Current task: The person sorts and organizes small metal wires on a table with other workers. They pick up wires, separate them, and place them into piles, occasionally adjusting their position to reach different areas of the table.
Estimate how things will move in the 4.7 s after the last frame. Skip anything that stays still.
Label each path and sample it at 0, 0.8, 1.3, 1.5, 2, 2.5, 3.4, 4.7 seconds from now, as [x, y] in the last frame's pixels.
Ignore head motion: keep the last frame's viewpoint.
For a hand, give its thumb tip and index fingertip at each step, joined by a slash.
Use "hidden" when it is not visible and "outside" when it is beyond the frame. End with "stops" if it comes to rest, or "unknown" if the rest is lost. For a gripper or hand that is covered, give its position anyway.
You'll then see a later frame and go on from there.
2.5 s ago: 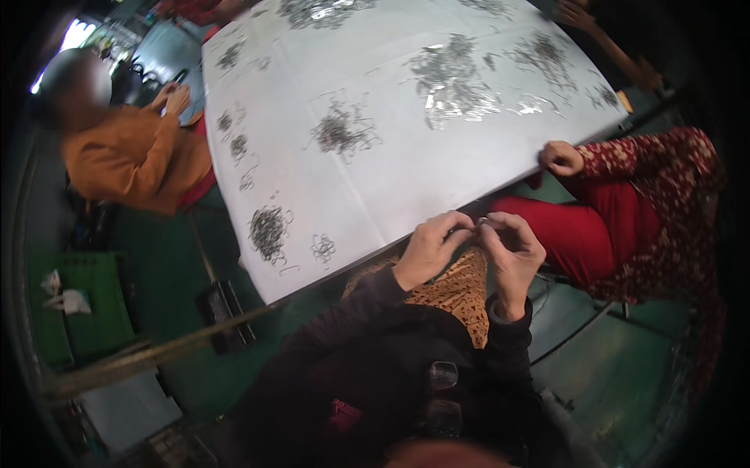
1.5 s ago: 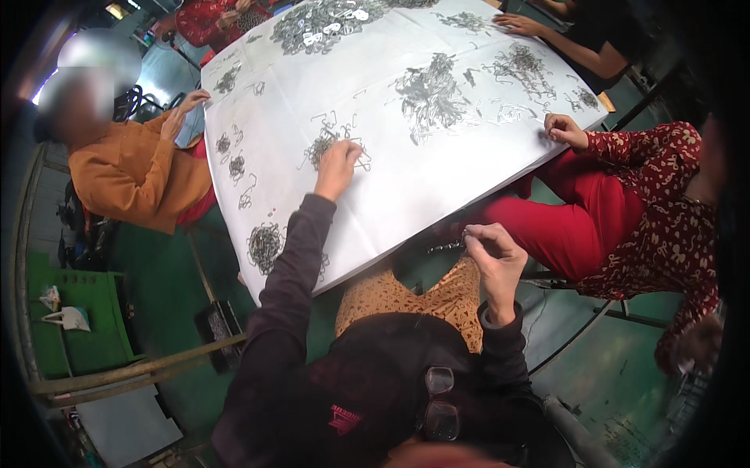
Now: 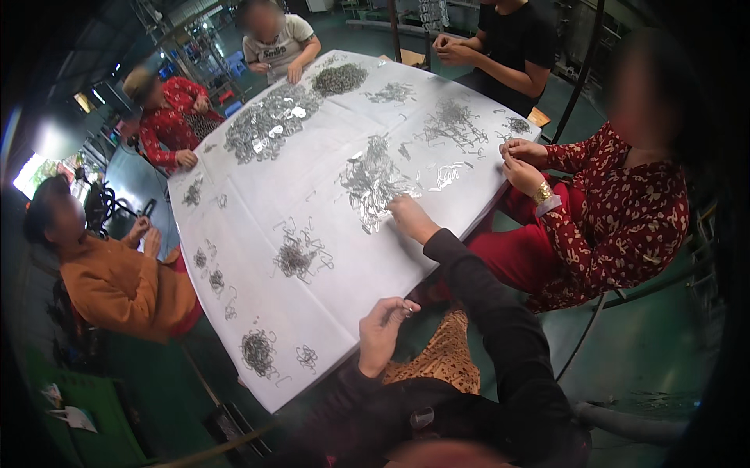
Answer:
chain of linked metal hooks and strips: [407, 309] [404, 296] [413, 287] [417, 290] [417, 311] [420, 310] [428, 298] [427, 302]
left hand: [405, 308]/[407, 304] [403, 300]/[403, 297] [408, 294]/[407, 288] [412, 300]/[410, 295] [326, 264]/[324, 261] [324, 262]/[323, 262] [424, 304]/[423, 297] [420, 307]/[419, 302]
right hand: [399, 215]/[393, 211] [410, 266]/[402, 251] [420, 280]/[416, 269] [423, 284]/[421, 273] [429, 297]/[425, 288] [428, 301]/[425, 290] [433, 305]/[432, 295] [431, 293]/[428, 285]

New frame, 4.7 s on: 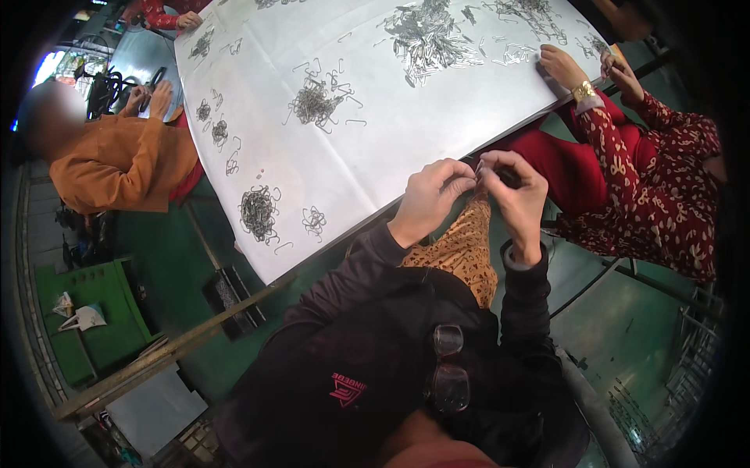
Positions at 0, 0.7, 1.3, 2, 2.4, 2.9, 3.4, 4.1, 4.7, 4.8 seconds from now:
chain of linked metal hooks and strips: [478, 177] [474, 173] [469, 183] [473, 187] [470, 187] [463, 196] [454, 198] [475, 162] [461, 179] [462, 176]
left hand: [469, 180]/[468, 174] [463, 176]/[461, 173] [348, 118]/[348, 113] [475, 176]/[474, 170] [470, 175]/[469, 171] [462, 200]/[461, 197] [453, 192]/[451, 190] [469, 174]/[466, 168] [356, 100]/[361, 96] [355, 102]/[358, 99]
right hand: [485, 168]/[484, 157] [483, 169]/[488, 161] [475, 173]/[476, 165] [486, 180]/[488, 170] [481, 187]/[484, 171] [439, 48]/[441, 50] [444, 91]/[437, 89] [484, 152]/[478, 134] [485, 161]/[484, 146] [484, 161]/[483, 147]

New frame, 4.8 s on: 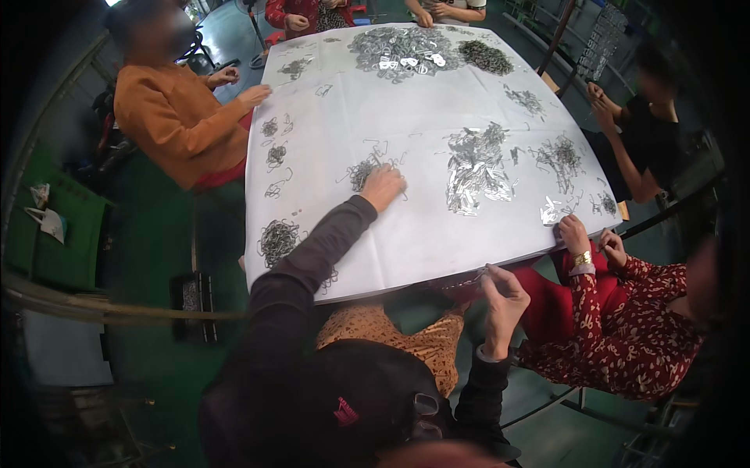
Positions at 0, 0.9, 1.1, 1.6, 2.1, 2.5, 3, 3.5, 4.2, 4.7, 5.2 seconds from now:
chain of linked metal hooks and strips: [465, 282] [474, 280] [472, 285] [473, 281] [458, 277] [466, 267] [464, 273] [437, 284] [453, 288] [468, 280] [442, 283]
left hand: [400, 189]/[403, 187] [469, 284]/[469, 277] [467, 286]/[468, 279] [468, 279]/[470, 273] [462, 278]/[462, 270] [462, 270]/[462, 262] [459, 277]/[459, 271] [400, 208]/[399, 205] [460, 267]/[459, 263] [465, 277]/[466, 274] [453, 265]/[456, 264]
right hand: [486, 276]/[489, 265] [476, 283]/[480, 274] [474, 286]/[479, 275] [504, 241]/[504, 229] [480, 210]/[477, 204] [480, 252]/[481, 239] [482, 271]/[488, 255] [468, 278]/[470, 270] [472, 284]/[475, 275] [476, 286]/[482, 273] [463, 208]/[459, 203]

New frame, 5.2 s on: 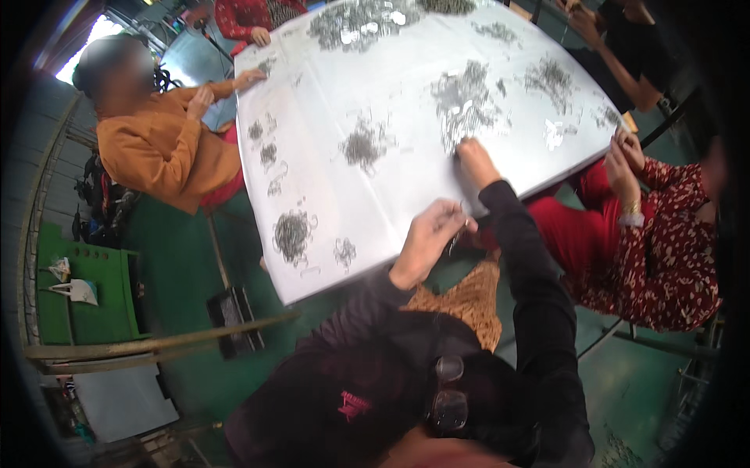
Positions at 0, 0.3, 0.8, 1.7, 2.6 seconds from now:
chain of linked metal hooks and strips: [455, 238] [450, 239] [458, 234] [488, 224] [467, 241]
left hand: [461, 216]/[464, 215] [454, 223]/[458, 220] [457, 229]/[460, 225] [481, 229]/[479, 224] [392, 140]/[389, 138]
right hand: [465, 157]/[460, 153] [466, 164]/[463, 161] [473, 168]/[470, 157] [500, 217]/[502, 203] [488, 230]/[488, 220]

